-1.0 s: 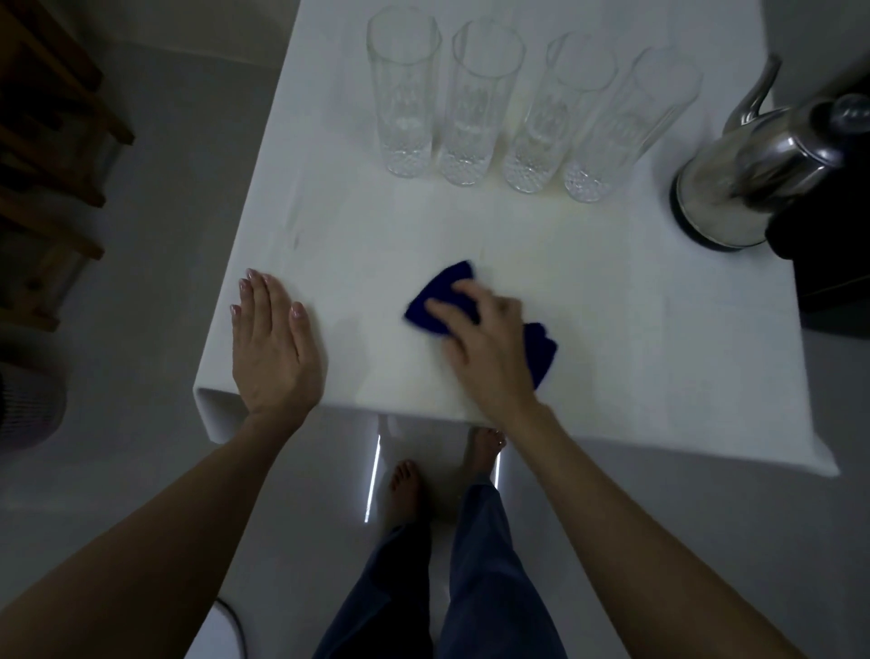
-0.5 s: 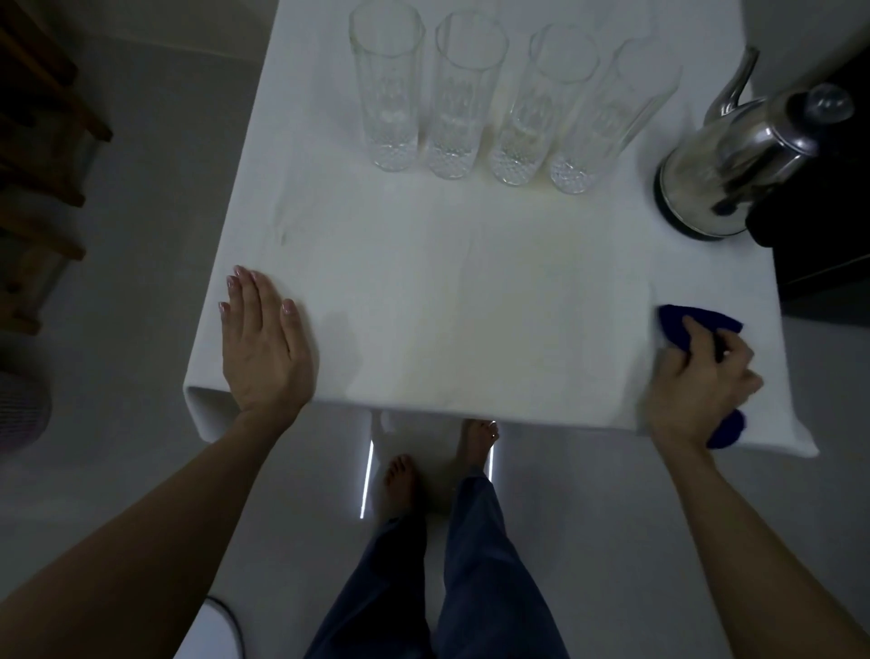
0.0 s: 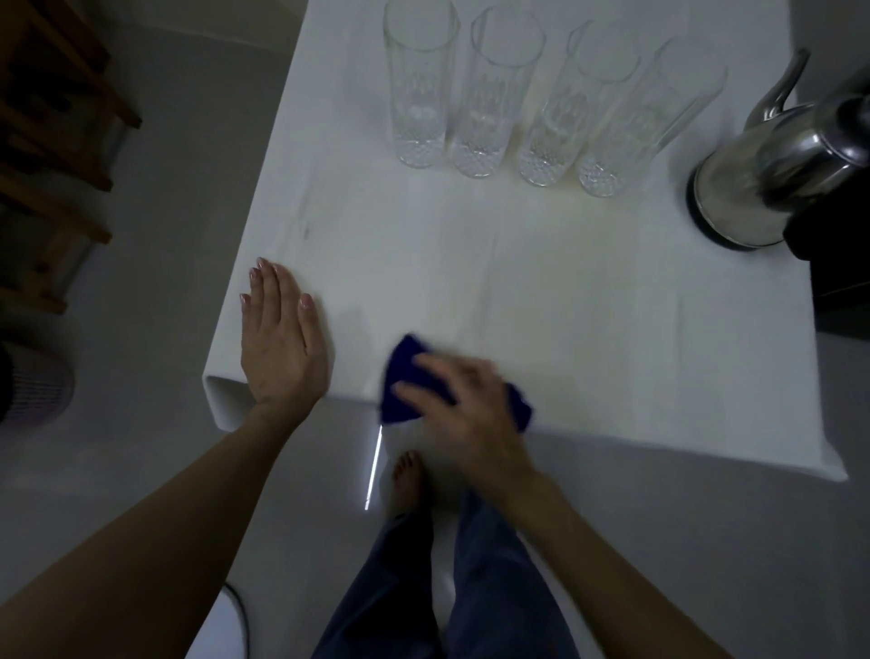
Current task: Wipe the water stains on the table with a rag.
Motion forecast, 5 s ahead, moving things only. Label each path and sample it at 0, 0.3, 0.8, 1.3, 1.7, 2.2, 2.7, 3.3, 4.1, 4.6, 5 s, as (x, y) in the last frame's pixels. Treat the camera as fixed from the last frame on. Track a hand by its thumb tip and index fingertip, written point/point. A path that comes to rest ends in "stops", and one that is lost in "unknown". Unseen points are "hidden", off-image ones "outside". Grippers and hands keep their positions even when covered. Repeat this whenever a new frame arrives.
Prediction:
dark blue rag: (449, 389) (659, 302) (549, 296) (559, 254) (421, 240) (394, 225) (338, 279) (453, 378) (724, 344) (666, 262) (674, 230)
left hand: (296, 300)/(269, 268) (298, 301)/(270, 268) (302, 301)/(270, 268) (301, 286)/(271, 256) (283, 266)/(258, 236) (273, 266)/(253, 236) (255, 304)/(239, 272) (271, 306)/(240, 273) (503, 277)/(479, 235) (525, 271)/(501, 230) (522, 271)/(501, 231)
right hand: (442, 380)/(427, 359) (645, 284)/(653, 257) (556, 293)/(545, 264) (548, 251)/(537, 211) (397, 243)/(387, 223) (364, 226)/(353, 203) (316, 309)/(293, 296) (436, 402)/(406, 384) (700, 322)/(727, 298) (637, 264)/(642, 224) (647, 230)/(628, 210)

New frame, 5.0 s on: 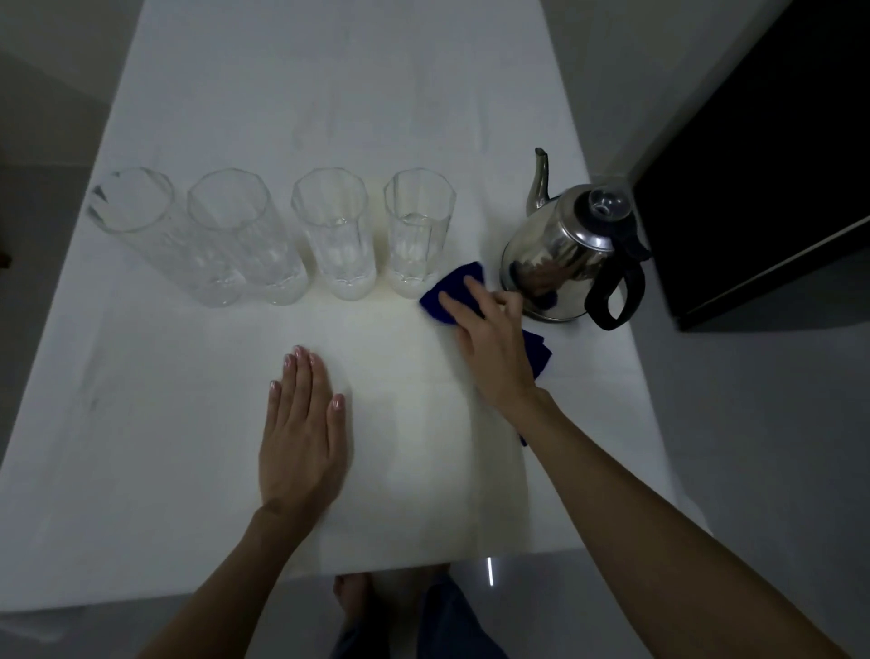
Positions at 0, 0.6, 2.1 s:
dark blue rag: (487, 321) (575, 390) (594, 453)
left hand: (333, 400)/(311, 358) (336, 401)/(311, 360) (575, 458)/(557, 415)
right hand: (458, 327)/(444, 307) (544, 378)/(541, 352) (629, 459)/(629, 420)

